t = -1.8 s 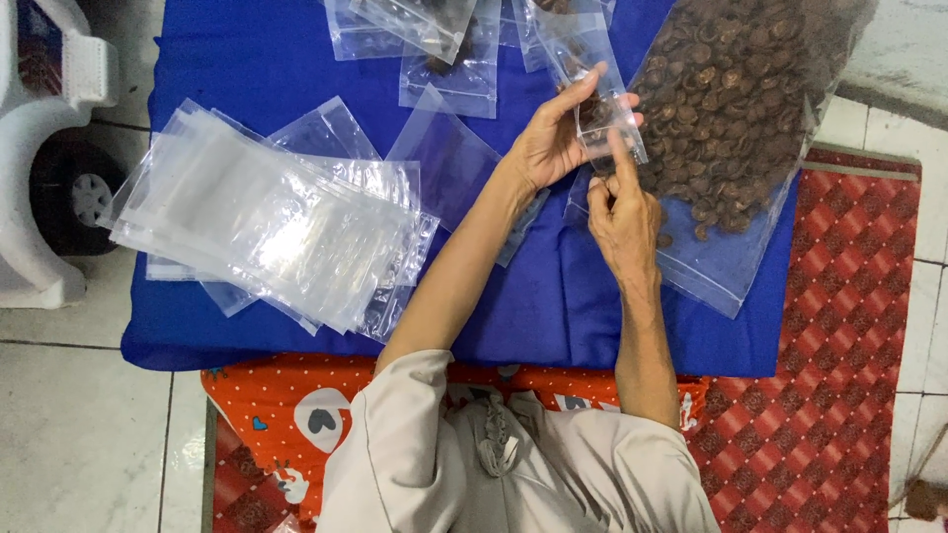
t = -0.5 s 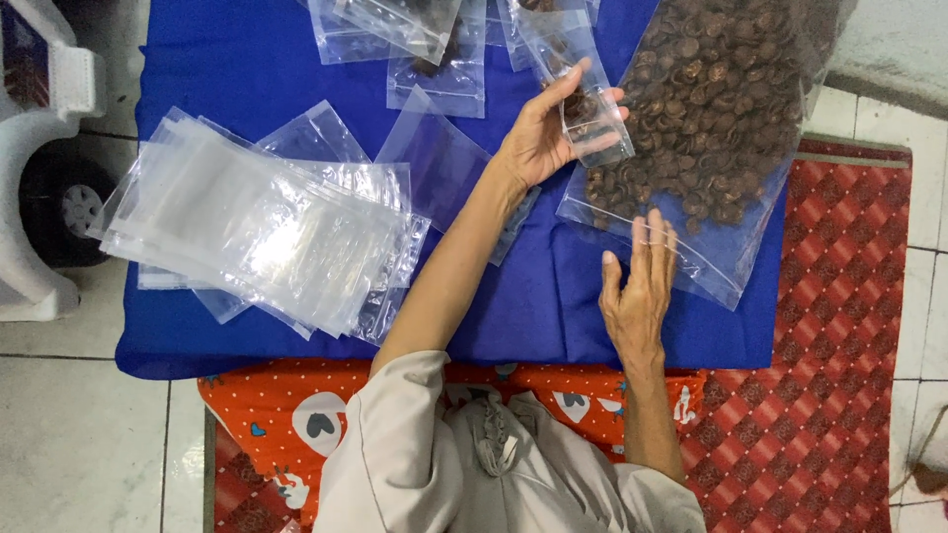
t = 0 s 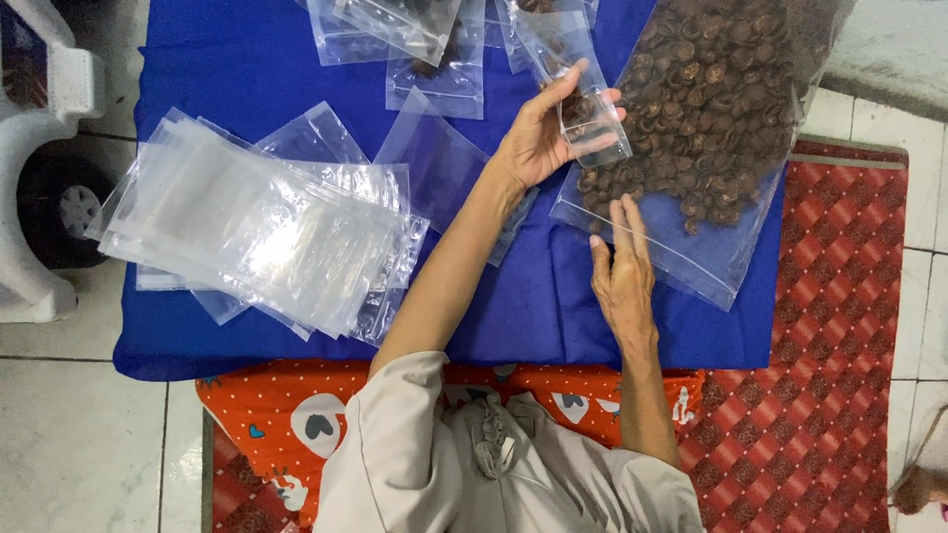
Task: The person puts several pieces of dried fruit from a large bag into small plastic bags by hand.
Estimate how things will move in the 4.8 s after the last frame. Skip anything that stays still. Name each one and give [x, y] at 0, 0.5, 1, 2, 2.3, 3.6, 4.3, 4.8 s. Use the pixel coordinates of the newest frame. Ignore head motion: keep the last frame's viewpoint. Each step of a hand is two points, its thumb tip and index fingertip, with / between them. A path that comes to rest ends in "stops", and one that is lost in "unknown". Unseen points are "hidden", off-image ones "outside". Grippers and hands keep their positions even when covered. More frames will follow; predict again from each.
brown dried fruit piece: hidden hidden hidden hidden hidden [616, 245] [611, 256] [630, 198]
right hand: [597, 238]/[616, 202] [602, 243]/[610, 211] [609, 250]/[607, 223] [609, 254]/[624, 235] [609, 252]/[621, 238] [609, 246]/[615, 237] [616, 267]/[616, 257] [633, 209]/[637, 197]

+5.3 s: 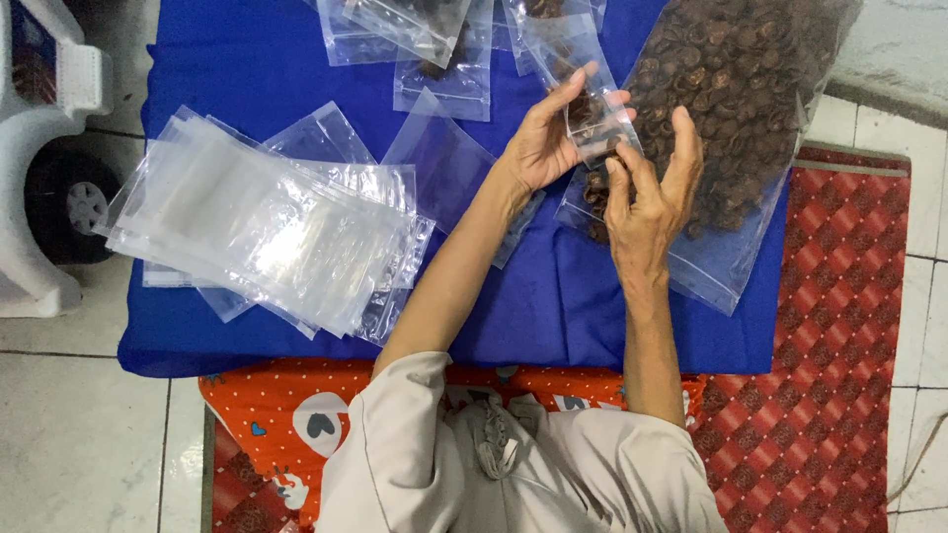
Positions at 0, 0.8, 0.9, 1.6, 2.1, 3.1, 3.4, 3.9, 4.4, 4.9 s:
brown dried fruit piece: hidden hidden hidden hidden hidden [624, 247] [626, 249] [625, 254] [624, 263] [616, 168]
right hand: [617, 158]/[618, 145] [626, 176]/[628, 148] [660, 218]/[650, 202] [623, 243]/[641, 211] [636, 245]/[636, 221] [616, 252]/[624, 232] [621, 250]/[627, 229] [621, 261]/[632, 241] [625, 279]/[643, 257] [616, 185]/[634, 162]

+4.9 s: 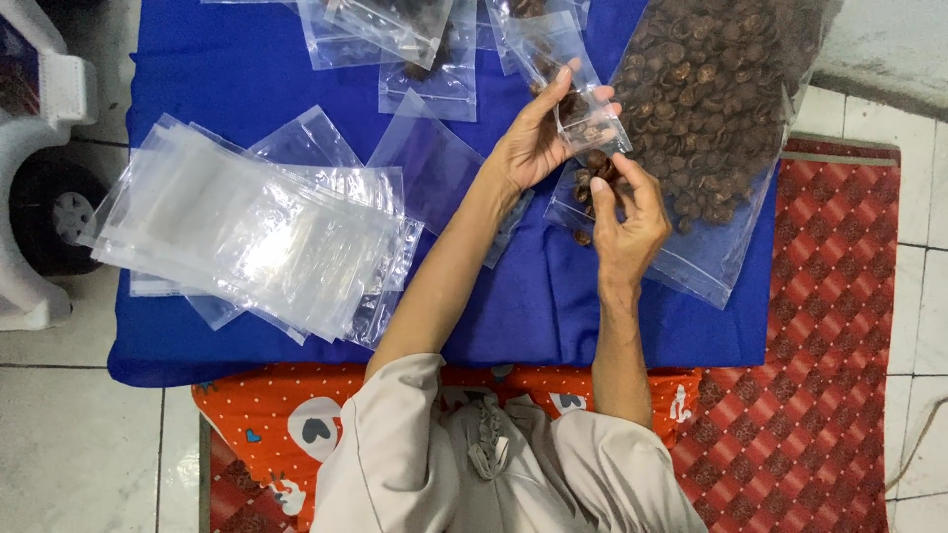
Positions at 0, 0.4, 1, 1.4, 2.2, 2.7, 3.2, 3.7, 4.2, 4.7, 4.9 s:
small clear plastic bag with dried fruit: [567, 86] [567, 88] [568, 87] [569, 89] [565, 75] [578, 70] [584, 83] [584, 81] [579, 78] stops
left hand: [565, 80]/[582, 64] [565, 79]/[580, 64] [567, 79]/[584, 63] [567, 80]/[584, 67] [567, 112]/[582, 106] [576, 88]/[594, 89] [572, 87]/[578, 79] [584, 98]/[586, 80] [582, 103]/[589, 84] [585, 105]/[595, 90] [594, 123]/[597, 103]
right hand: [601, 181]/[618, 158] [594, 165]/[611, 140] [594, 162]/[593, 141] [590, 163]/[593, 153] [583, 166]/[572, 120] [606, 149]/[610, 107] [608, 150]/[601, 121] [610, 156]/[609, 107] [614, 154]/[658, 105] [622, 158]/[591, 130] [618, 156]/[610, 110]

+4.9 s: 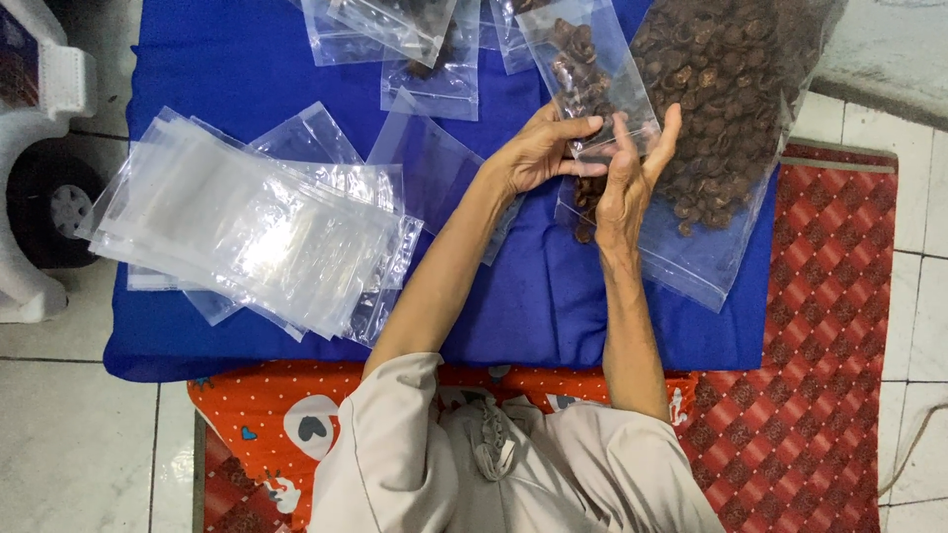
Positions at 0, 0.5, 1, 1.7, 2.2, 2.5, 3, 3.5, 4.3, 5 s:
small bunch of brown dried fruit pieces: hidden hidden hidden [605, 229] [609, 233] [609, 236] [618, 243] [605, 240] [622, 156] [622, 151]
left hand: [601, 126]/[604, 106] [602, 117]/[606, 101] [599, 110]/[608, 100] [594, 108]/[604, 98] [596, 109]/[605, 101] [598, 108]/[606, 101] [595, 107]/[605, 89] [591, 102]/[607, 94] [602, 114]/[607, 87] [593, 97]/[612, 107]
right hand: [626, 160]/[617, 113] [642, 164]/[668, 118] [600, 265]/[594, 254] [594, 233]/[611, 211] [611, 236]/[609, 218] [607, 239]/[609, 219] [617, 237]/[613, 224] [607, 254]/[617, 234] [626, 167]/[633, 146] [623, 163]/[644, 148]

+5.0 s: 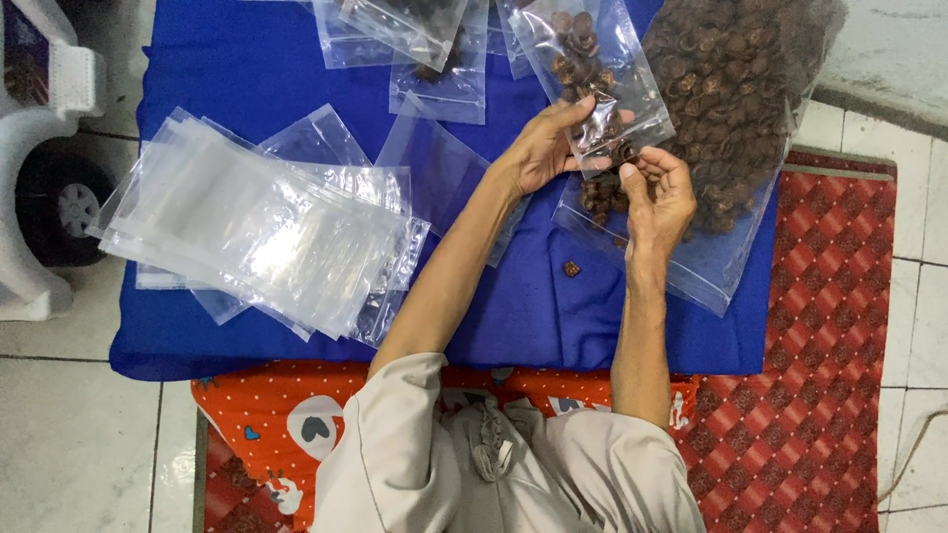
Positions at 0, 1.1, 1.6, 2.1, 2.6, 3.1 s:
small bunch of brown dried fruit pieces: [625, 154] [626, 158] [617, 164] [614, 170] [614, 169] [632, 163]
left hand: [598, 100]/[616, 110] [598, 108]/[602, 101] [600, 116]/[602, 108] [605, 123]/[608, 126] [599, 111]/[602, 109] [604, 113]/[608, 107]
right hand: [627, 166]/[647, 151] [617, 169]/[639, 141] [599, 177]/[627, 135] [595, 181]/[623, 135] [597, 178]/[617, 139] [645, 160]/[654, 143]

